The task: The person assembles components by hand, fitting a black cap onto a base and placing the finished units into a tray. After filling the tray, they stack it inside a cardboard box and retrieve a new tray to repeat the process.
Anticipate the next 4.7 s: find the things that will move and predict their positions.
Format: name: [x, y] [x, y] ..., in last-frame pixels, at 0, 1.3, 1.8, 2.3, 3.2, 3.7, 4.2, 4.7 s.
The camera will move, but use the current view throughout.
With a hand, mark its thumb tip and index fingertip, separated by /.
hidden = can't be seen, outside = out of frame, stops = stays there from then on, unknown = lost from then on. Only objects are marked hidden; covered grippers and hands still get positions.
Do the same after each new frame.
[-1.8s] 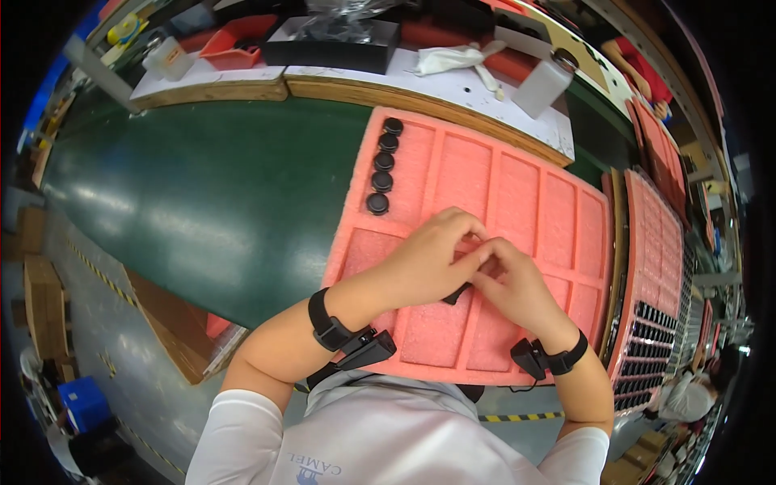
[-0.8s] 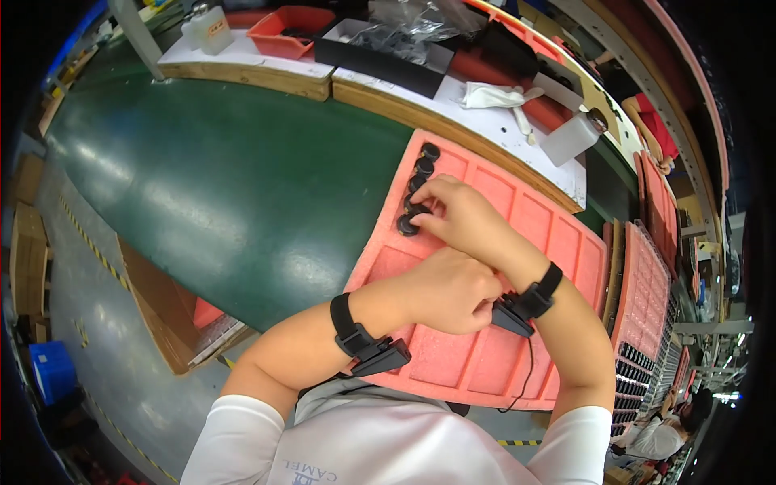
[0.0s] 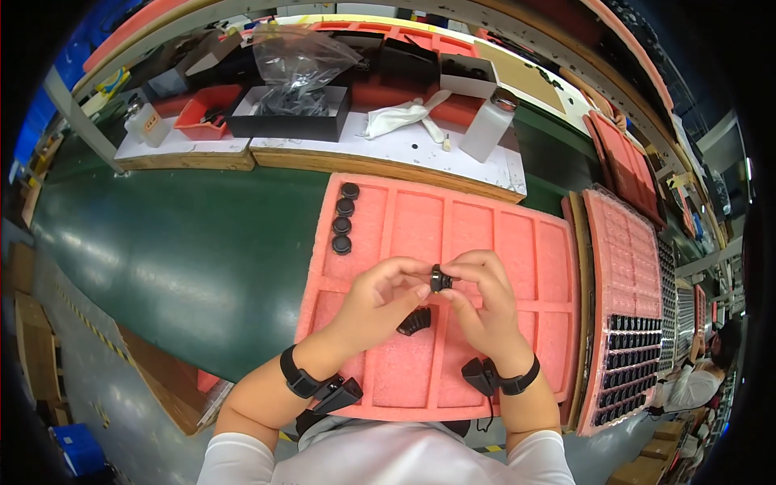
black round cap: [438, 279] [435, 308] [437, 313] [435, 310] [432, 306] [432, 294] [477, 285] [484, 271]
black base with metal center: [446, 281] [445, 301] [445, 309] [461, 308] [441, 307] [439, 293] hidden hidden
left hand: [425, 293]/[428, 261] [426, 324]/[432, 292] [431, 327]/[433, 296] unknown
right hand: [449, 289]/[447, 266] [449, 302]/[450, 279] [453, 298]/[451, 282] [466, 294]/[454, 281] [470, 295]/[453, 279] [439, 307]/[442, 285] [482, 291]/[488, 277] [449, 302]/[452, 288]

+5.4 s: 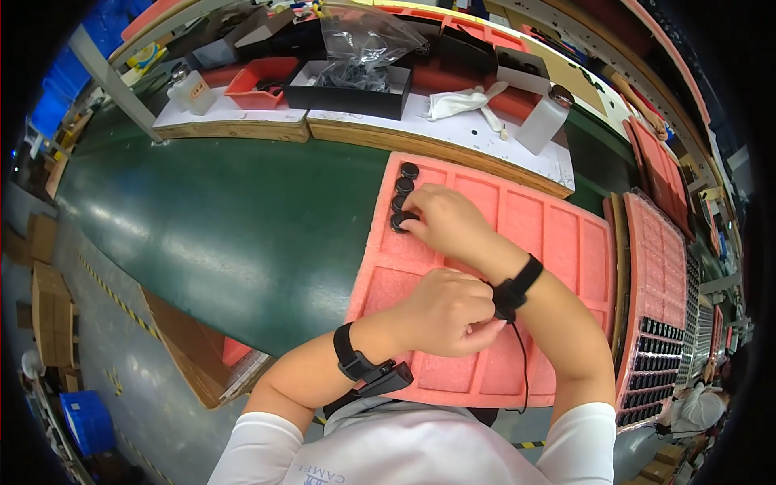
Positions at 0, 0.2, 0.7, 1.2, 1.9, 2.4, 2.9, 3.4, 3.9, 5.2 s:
black round cap: [532, 260] [532, 260] [532, 260] [532, 260] [532, 260] [532, 260] [532, 260] [532, 260] [516, 244] [662, 400]
black round cap: [400, 222] [402, 224] [492, 264] [499, 279] [497, 288] [500, 288] [492, 275] [479, 256] [464, 245] [545, 300]
left hand: [491, 318]/[470, 318] [488, 295]/[473, 304] [482, 275]/[487, 246] [483, 301]/[489, 262] [487, 309]/[487, 270] [486, 307]/[490, 268] [481, 298]/[482, 259] [469, 265]/[472, 242] [452, 243]/[457, 233] [535, 301]/[540, 276]
right hand: [409, 226]/[411, 211] [408, 230]/[411, 213] [499, 276]/[502, 254] [508, 281]/[503, 256] [508, 279]/[502, 265] [518, 279]/[507, 263] [489, 289]/[497, 261] [521, 261]/[524, 240] [520, 252]/[523, 243] [661, 401]/[667, 396]

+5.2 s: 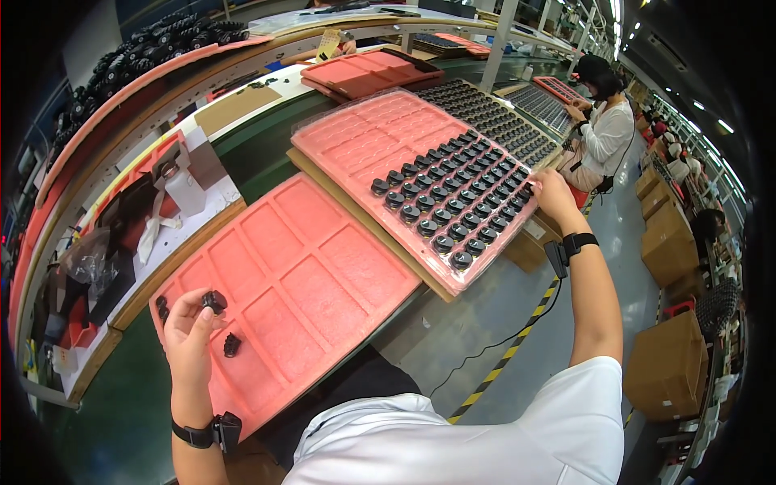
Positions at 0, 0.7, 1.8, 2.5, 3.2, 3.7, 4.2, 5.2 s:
black round cap: [213, 301] [378, 258] [539, 181] hidden hidden hidden hidden hidden
stack of black bases: [232, 346] [232, 346] [232, 346] [229, 347] [212, 340] [195, 343] [177, 347] [182, 359]
left hand: [209, 308]/[208, 290] [340, 299]/[336, 275] [278, 365]/[281, 354] [161, 318]/[164, 307] [221, 339]/[217, 337] [220, 340]/[225, 346] [180, 326]/[183, 321] [200, 344]/[182, 327]
right hand: [532, 187]/[532, 178] [392, 265]/[378, 246] [539, 177]/[540, 169] [250, 339]/[237, 332] [224, 335]/[217, 325] [178, 318]/[174, 311] [192, 315]/[181, 304] [191, 323]/[186, 314]

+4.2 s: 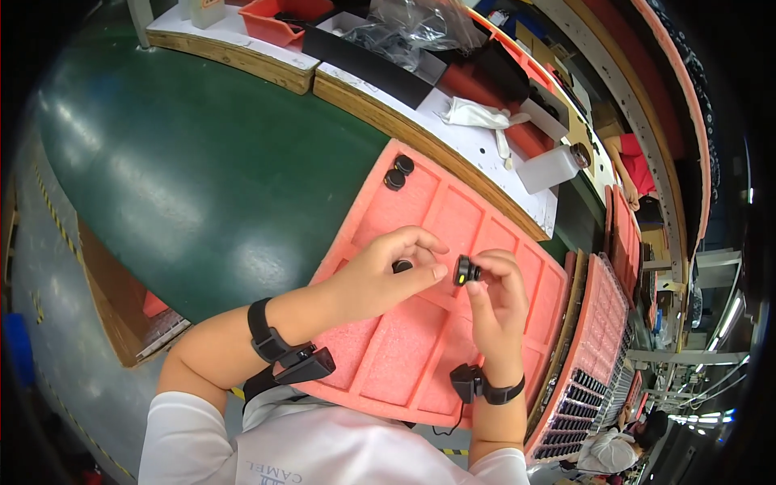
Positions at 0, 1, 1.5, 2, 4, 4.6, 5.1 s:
black round cap: [464, 270] [454, 305] [457, 306] [454, 305] [583, 358] stops
stack of black bases: [401, 267] [409, 304] [409, 304] [408, 303] [424, 271] [420, 267] [413, 262]
black base with metal center: hidden hidden hidden hidden hidden [439, 229] [458, 253]
left hand: [440, 268]/[441, 262] [441, 324]/[454, 288] [442, 327]/[455, 289] [442, 323]/[455, 286] [410, 275]/[432, 252] [419, 272]/[420, 243] [424, 274]/[433, 264]
right hand: [461, 280]/[471, 259] [466, 305]/[468, 283] [481, 301]/[481, 286] [470, 299]/[473, 282] [587, 355]/[597, 350] [433, 235]/[426, 223] [409, 189]/[412, 175]

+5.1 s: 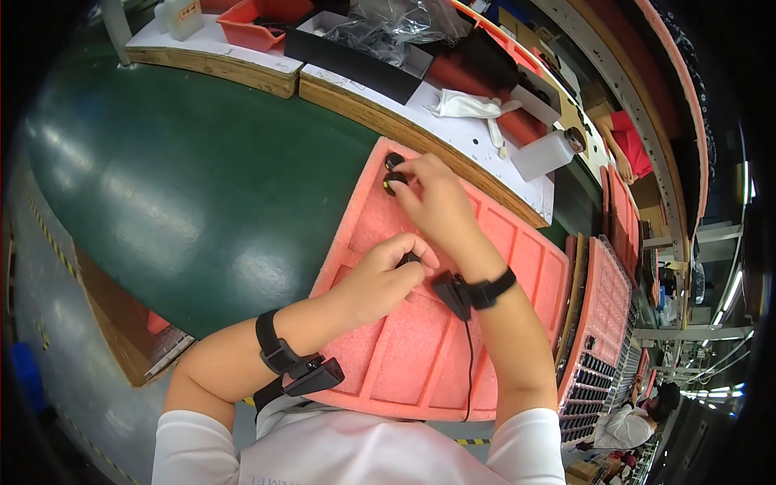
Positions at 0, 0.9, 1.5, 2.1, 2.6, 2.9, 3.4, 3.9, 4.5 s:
black round cap: [394, 183] [446, 290] [452, 302] [452, 300] [450, 292] [469, 287] [600, 327] [592, 343] hidden
stack of black bases: [409, 259] [407, 283] [409, 292] [408, 292] [407, 287] [412, 278] [410, 279] [414, 274] [419, 265]
black base with metal center: [454, 247] [494, 294] [458, 303] [460, 301] [458, 293] [473, 286] hidden hidden hidden
left hand: [420, 270]/[429, 259] [437, 311]/[444, 275] [439, 323]/[449, 284] [437, 321]/[450, 284] [435, 314]/[443, 279] [425, 301]/[437, 270] [410, 286]/[426, 264] [409, 284]/[433, 264] [423, 278]/[426, 245]
right hand: [398, 186]/[400, 170] [497, 294]/[486, 272] [462, 295]/[467, 277] [464, 294]/[467, 278] [445, 305]/[460, 283] [477, 298]/[485, 278] [598, 328]/[603, 328] [593, 341]/[598, 339] [440, 271]/[436, 256]

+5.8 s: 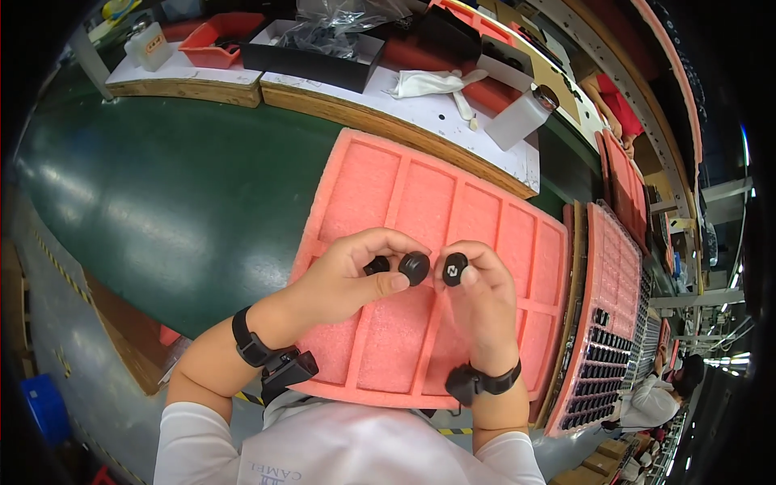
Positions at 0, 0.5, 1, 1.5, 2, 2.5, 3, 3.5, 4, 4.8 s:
black round cap: [413, 268] [407, 274] [411, 277] [413, 277] [399, 266] [594, 292] [606, 318] hidden hidden hidden
stack of black bases: [377, 266] [370, 262] [373, 266] [371, 265] [372, 261] [376, 254] [383, 257] [392, 260] [401, 251] [679, 70]
black base with metal center: [455, 269] [425, 277] [434, 279] [426, 278] hidden hidden hidden hidden hidden hidden
left hand: [413, 283]/[421, 255] [413, 305]/[412, 257] [413, 305]/[413, 260] [412, 304]/[413, 259] [401, 285]/[404, 250] [386, 262]/[392, 237] [390, 270]/[395, 247] [391, 278]/[405, 243] [396, 266]/[412, 219] [303, 332]/[309, 315]
right hand: [440, 278]/[443, 254] [424, 273]/[425, 250] [438, 272]/[440, 250] [426, 285]/[440, 246] [420, 282]/[431, 254] [594, 299]/[599, 293] [606, 320]/[612, 317] [573, 320]/[579, 303] [410, 283]/[415, 258] [679, 68]/[685, 70]

